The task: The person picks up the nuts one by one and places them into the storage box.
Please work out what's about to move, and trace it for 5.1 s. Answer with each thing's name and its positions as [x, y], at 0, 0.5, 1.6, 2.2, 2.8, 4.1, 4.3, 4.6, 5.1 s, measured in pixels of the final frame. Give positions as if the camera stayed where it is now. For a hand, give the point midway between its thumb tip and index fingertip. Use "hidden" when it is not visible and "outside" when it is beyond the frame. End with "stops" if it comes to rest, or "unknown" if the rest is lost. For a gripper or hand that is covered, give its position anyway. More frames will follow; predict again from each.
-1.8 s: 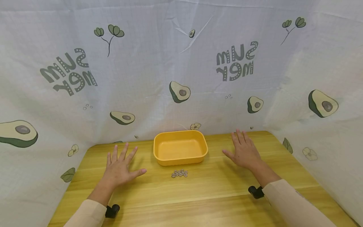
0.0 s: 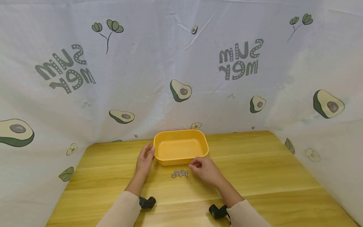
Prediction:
small silver hex nut: [186, 173] [186, 173] [186, 173] [183, 169] [182, 156] [180, 147] stops
right hand: [197, 168] [193, 172] [192, 176] [189, 172] [188, 159] [187, 148] [187, 148] [187, 143] [184, 144]

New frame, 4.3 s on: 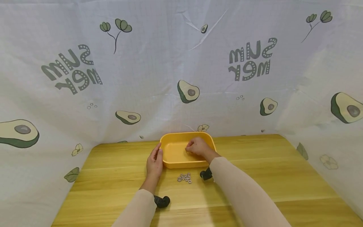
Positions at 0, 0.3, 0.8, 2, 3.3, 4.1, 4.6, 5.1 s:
small silver hex nut: [189, 182] [189, 182] [189, 182] [190, 182] [191, 184] [192, 179] [192, 162] [190, 148]
right hand: [193, 150] [193, 145] [190, 147] [196, 186] [197, 190] [197, 183] [199, 166] [196, 151]

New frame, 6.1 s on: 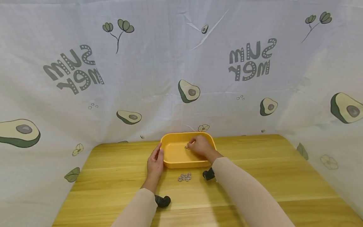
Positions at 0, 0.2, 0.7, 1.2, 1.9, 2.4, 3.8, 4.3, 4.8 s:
small silver hex nut: [187, 180] [187, 180] [187, 180] [187, 180] [187, 180] [188, 179] [189, 180] [190, 170] [188, 153]
right hand: [195, 147] [194, 141] [193, 154] [197, 181] [195, 182] [194, 183] [197, 185] [198, 175] [195, 156]

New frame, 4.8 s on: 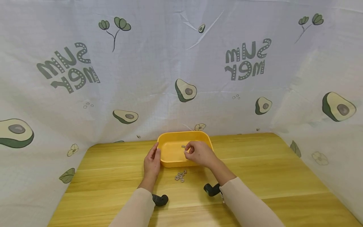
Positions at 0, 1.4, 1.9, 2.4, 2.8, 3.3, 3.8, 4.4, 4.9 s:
small silver hex nut: [183, 180] [183, 180] [183, 180] [183, 180] [183, 180] [182, 180] [183, 181] [182, 178] [185, 163]
right hand: [192, 155] [187, 145] [187, 156] [190, 182] [190, 184] [189, 185] [190, 186] [189, 182] [192, 166]

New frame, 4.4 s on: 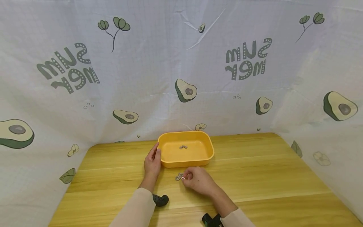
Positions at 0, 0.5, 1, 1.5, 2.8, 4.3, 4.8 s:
small silver hex nut: [183, 178] [185, 163] [184, 149] stops
right hand: [190, 182] [192, 166] [191, 153] [194, 150] [192, 146] [192, 176] [192, 176]

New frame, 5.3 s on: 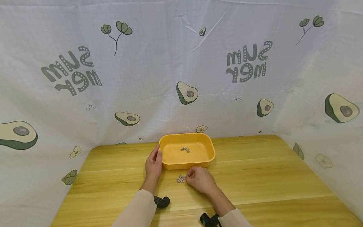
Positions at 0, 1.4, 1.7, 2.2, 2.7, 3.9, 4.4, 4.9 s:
small silver hex nut: [187, 177] [186, 155] [183, 150] stops
right hand: [194, 181] [193, 158] [190, 152] [189, 152] [189, 147] [190, 179] [190, 186] [189, 188]

